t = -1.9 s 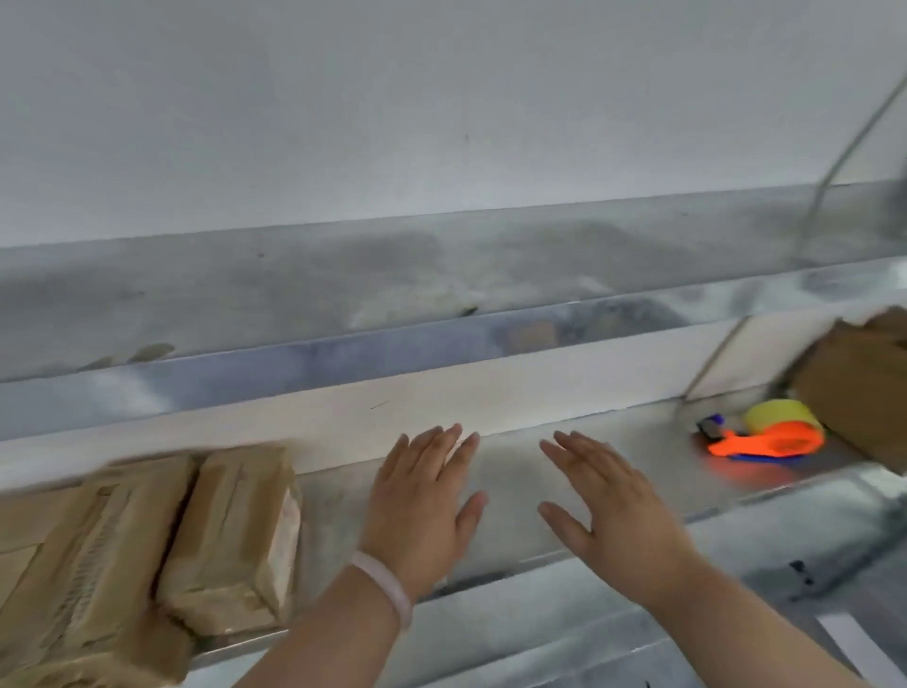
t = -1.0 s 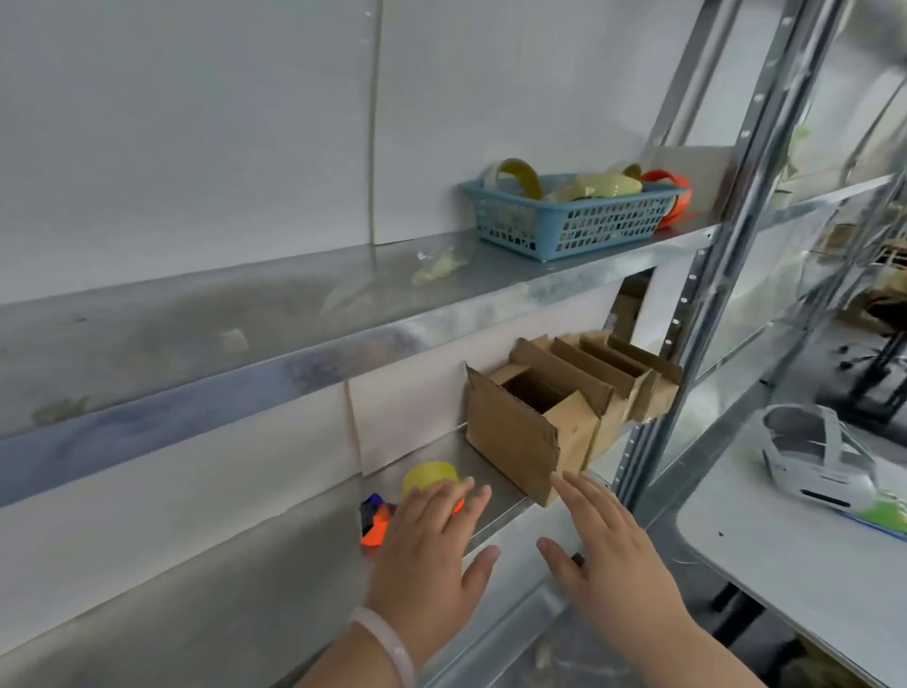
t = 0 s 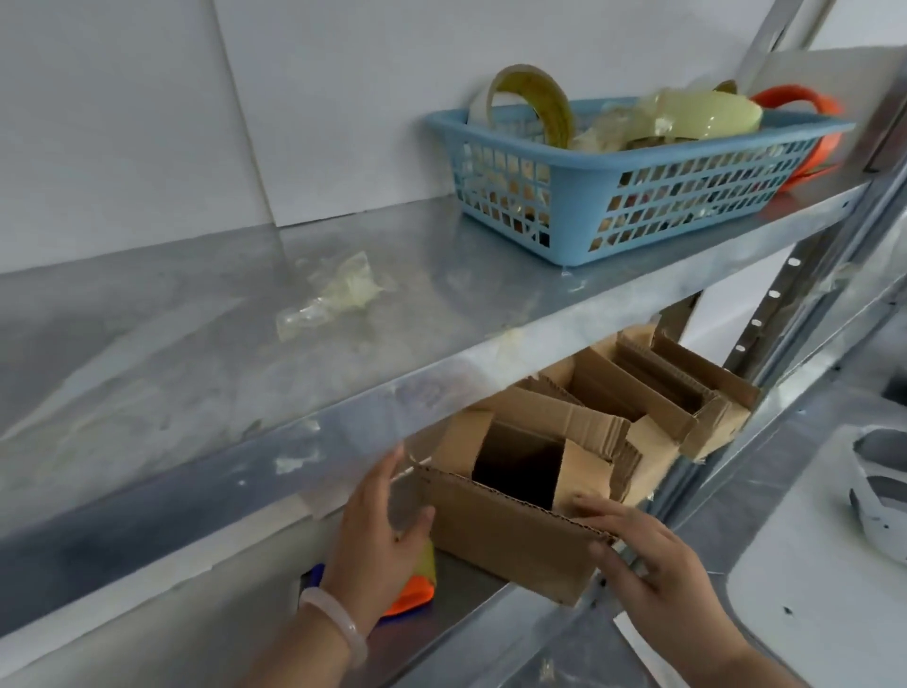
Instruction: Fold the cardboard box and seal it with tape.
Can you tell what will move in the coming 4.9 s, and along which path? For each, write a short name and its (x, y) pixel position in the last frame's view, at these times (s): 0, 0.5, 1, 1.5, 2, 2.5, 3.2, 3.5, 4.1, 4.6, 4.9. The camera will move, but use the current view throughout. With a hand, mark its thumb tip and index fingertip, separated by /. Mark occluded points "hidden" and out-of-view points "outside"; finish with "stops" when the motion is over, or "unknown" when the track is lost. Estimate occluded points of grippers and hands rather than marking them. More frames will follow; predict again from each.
small brown cardboard box: (516, 499) (510, 497) (502, 505) (466, 514) (446, 523) (435, 541) (501, 619) (501, 619) (444, 556) stops
orange and blue tape dispenser: (401, 589) (401, 589) (401, 589) (401, 589) (401, 589) (332, 661) (349, 580) (427, 492) (480, 457) (438, 471) (432, 476)
left hand: (431, 508)/(404, 446) (452, 474)/(432, 447) (461, 473)/(455, 425) (425, 500)/(406, 464) (348, 539)/(302, 528) (299, 659)/(324, 670) (277, 675)/(339, 606) (376, 544)/(410, 518) (380, 527)/(355, 506) (304, 495)/(328, 493) (322, 475)/(363, 481)
right hand: (586, 541)/(569, 514) (573, 490)/(575, 433) (556, 494)/(532, 446) (513, 503)/(478, 455) (480, 517)/(443, 454) (465, 526)/(458, 491) (427, 494)/(393, 457) (469, 452)/(414, 478) (490, 401)/(454, 402) (434, 451)/(395, 431) (440, 459)/(390, 441)

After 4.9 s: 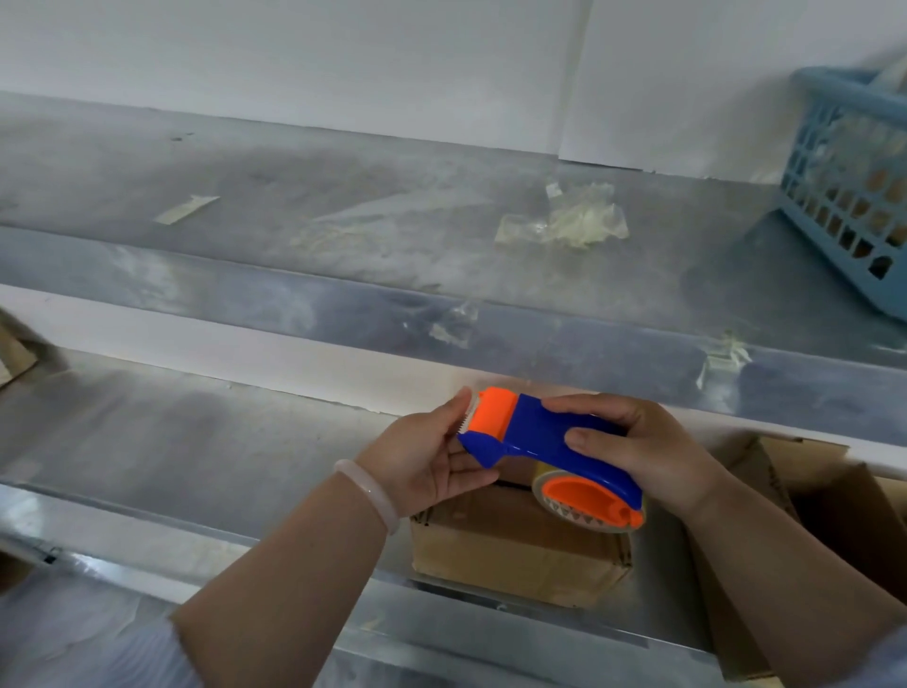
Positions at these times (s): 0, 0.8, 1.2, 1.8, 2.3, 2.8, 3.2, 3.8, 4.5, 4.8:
small brown cardboard box: (517, 536) (517, 536) (517, 536) (518, 533) (520, 535) (535, 540) (529, 533) (485, 538) (485, 527) (489, 526)
orange and blue tape dispenser: (557, 457) (589, 470) (576, 481) (551, 475) (552, 476) (604, 484) (683, 520) (609, 509) (647, 504) (660, 512)
left hand: (473, 392)/(500, 421) (441, 423)/(453, 435) (396, 426)/(410, 431) (428, 465)/(434, 480) (448, 439)/(467, 442) (443, 443)/(462, 442) (435, 441)/(443, 431) (490, 524)/(477, 430) (482, 511)/(475, 440) (481, 511)/(475, 439)
right hand: (571, 442)/(540, 402) (587, 454)/(560, 411) (567, 461)/(544, 421) (537, 459)/(520, 424) (529, 458)/(509, 422) (581, 464)/(562, 428) (648, 493)/(631, 453) (582, 488)/(567, 448) (637, 489)/(613, 448) (645, 495)/(623, 455)

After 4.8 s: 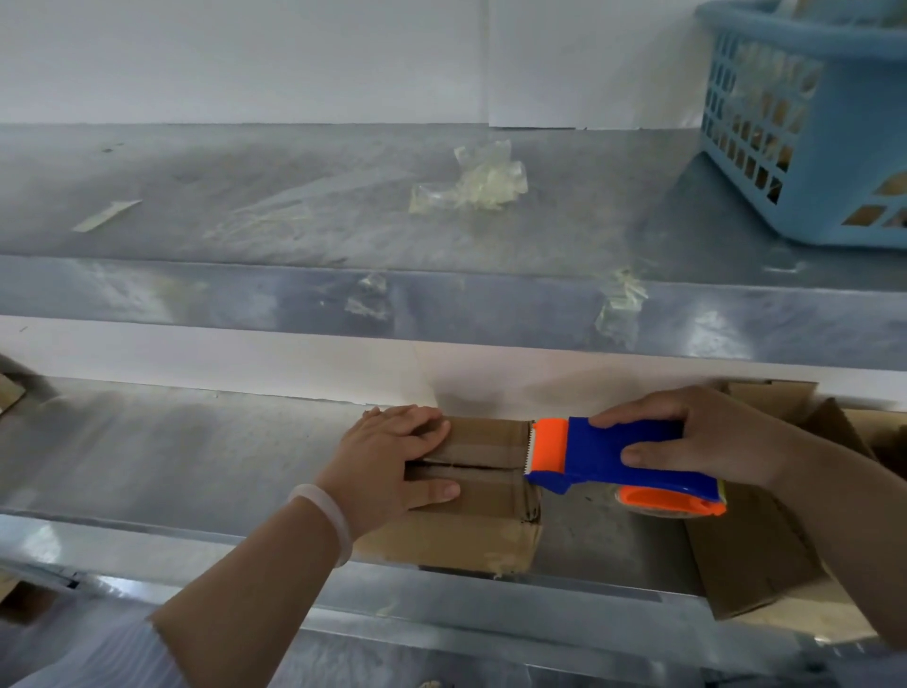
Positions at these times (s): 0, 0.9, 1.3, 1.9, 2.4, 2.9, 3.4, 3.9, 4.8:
small brown cardboard box: (453, 494) (392, 479) (394, 480) (401, 479) (395, 480) (368, 472) (363, 477) (368, 477) (375, 473)
orange and blue tape dispenser: (624, 464) (565, 475) (647, 484) (603, 479) (605, 483) (591, 495) stops
left hand: (459, 484)/(454, 417) (458, 430)/(453, 380) (458, 430)/(452, 380) (459, 429)/(452, 380) (460, 430)/(450, 382) (421, 502)/(447, 450) (351, 486)/(372, 450) (374, 434)/(336, 372) (342, 401)/(356, 412)
right hand: (616, 450)/(592, 414) (567, 470)/(546, 431) (640, 472)/(609, 429) (607, 474)/(590, 434) (615, 565)/(588, 511) (490, 512)/(496, 457) (430, 506)/(443, 463) (437, 446)/(496, 407) (474, 432)/(501, 428)

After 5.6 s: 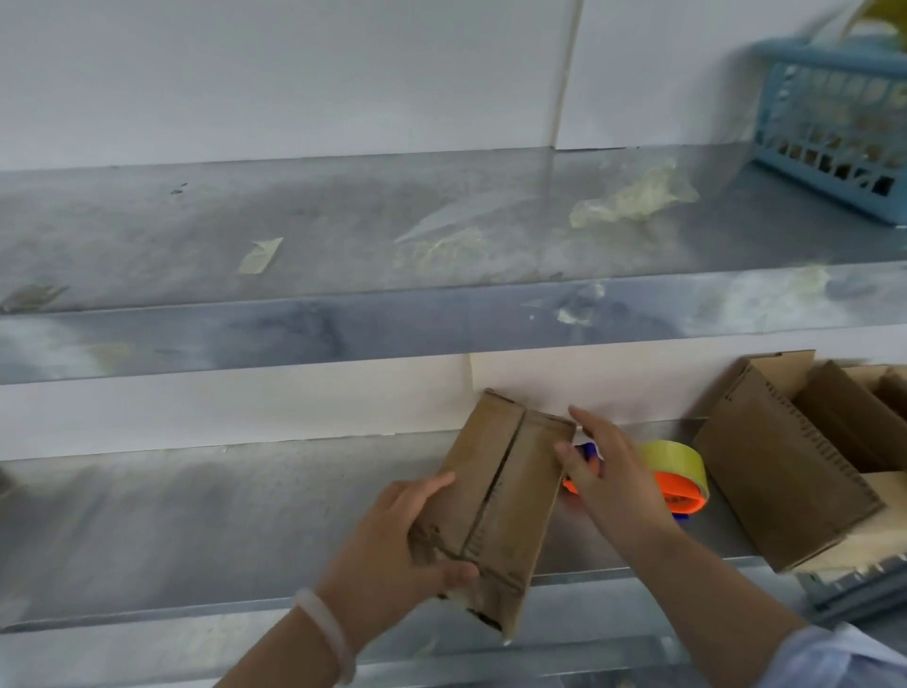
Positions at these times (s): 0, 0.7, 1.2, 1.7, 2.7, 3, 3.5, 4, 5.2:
small brown cardboard box: (493, 508) (572, 488) stops
orange and blue tape dispenser: (655, 478) (660, 493) (667, 498) (750, 458) (751, 488) (760, 502) (730, 511) (723, 512) (747, 522)
left hand: (486, 577)/(457, 470) (680, 489)/(667, 434) (686, 482)/(672, 497) (716, 453)/(716, 462) (616, 474)/(600, 464) (612, 459)/(633, 474) (598, 500)/(610, 508) (594, 505)/(615, 507) (469, 538)/(484, 576)
right hand: (559, 444)/(567, 406) (663, 489)/(670, 478) (709, 512)/(693, 482) (820, 437)/(720, 436) (824, 462)/(711, 418) (826, 502)/(715, 449) (748, 523)/(717, 478) (742, 521)/(709, 474) (756, 530)/(715, 485)

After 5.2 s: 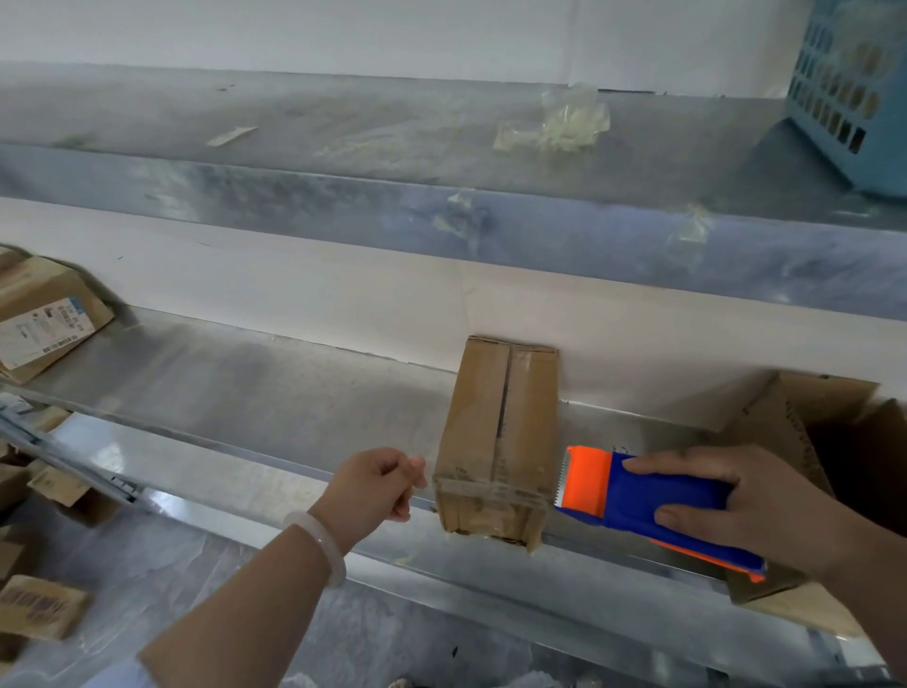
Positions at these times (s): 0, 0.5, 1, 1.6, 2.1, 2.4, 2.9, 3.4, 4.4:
orange and blue tape dispenser: (655, 508) (644, 507) (631, 511) (732, 538) (646, 533) (644, 449) (629, 474) stops
left hand: (416, 454)/(415, 487) (430, 459)/(444, 481) (491, 460)/(502, 433) (520, 484)/(531, 462) (523, 486)/(530, 460) (521, 486)/(531, 458) (527, 486)/(531, 458) (529, 493)/(529, 462) (461, 472)/(485, 445)
right hand: (662, 519)/(632, 462) (646, 522)/(618, 459) (632, 527)/(606, 464) (726, 537)/(694, 472) (632, 512)/(617, 461) (651, 479)/(641, 413) (601, 538)/(604, 499) (541, 464)/(543, 447) (523, 490)/(519, 462)

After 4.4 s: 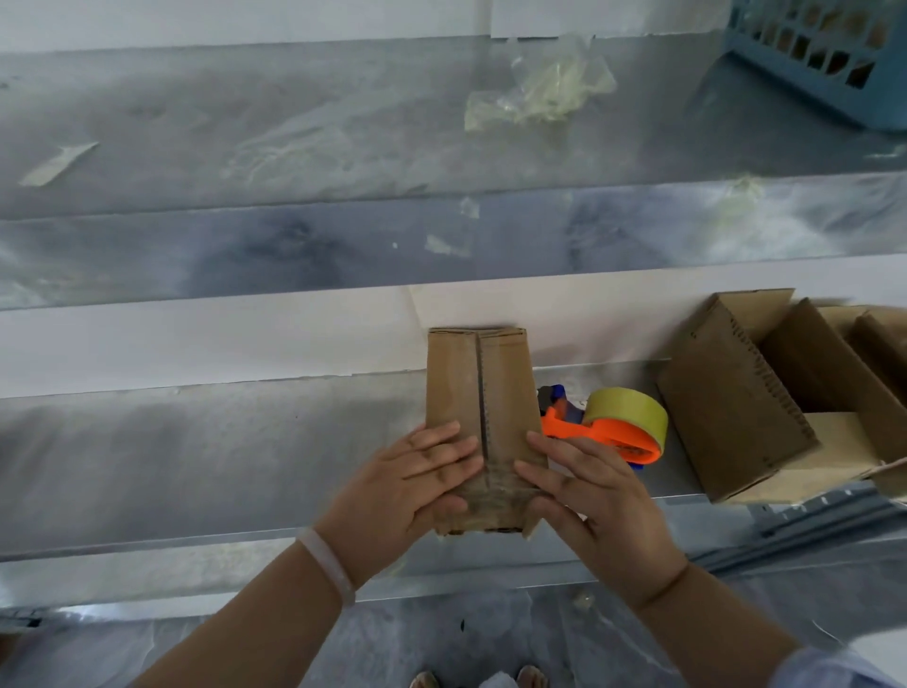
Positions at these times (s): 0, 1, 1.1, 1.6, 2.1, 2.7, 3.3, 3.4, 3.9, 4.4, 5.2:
small brown cardboard box: (483, 430) (483, 432) (475, 429) (480, 427) (449, 473) (420, 446) (456, 448) (463, 442) (475, 431) stops
orange and blue tape dispenser: (609, 426) (609, 426) (609, 426) (609, 426) (609, 426) (609, 426) (609, 426) (609, 426) (600, 438) (611, 451) (709, 405)
left hand: (467, 489)/(479, 450) (442, 485)/(454, 429) (465, 459)/(413, 384) (451, 443)/(429, 398) (371, 390)/(359, 360) (330, 423)/(330, 373) (436, 537)/(417, 441) (459, 531)/(433, 443) (603, 494)/(585, 417) (622, 440)/(626, 465) (635, 430)/(670, 424)
right hand: (535, 485)/(519, 456) (532, 479)/(527, 421) (527, 462)/(547, 405) (533, 452)/(521, 422) (518, 454)/(497, 437) (486, 412)/(496, 363) (476, 445)/(495, 396) (524, 429)/(533, 384) (605, 462)/(614, 417) (644, 494)/(630, 433) (807, 387)/(673, 376)

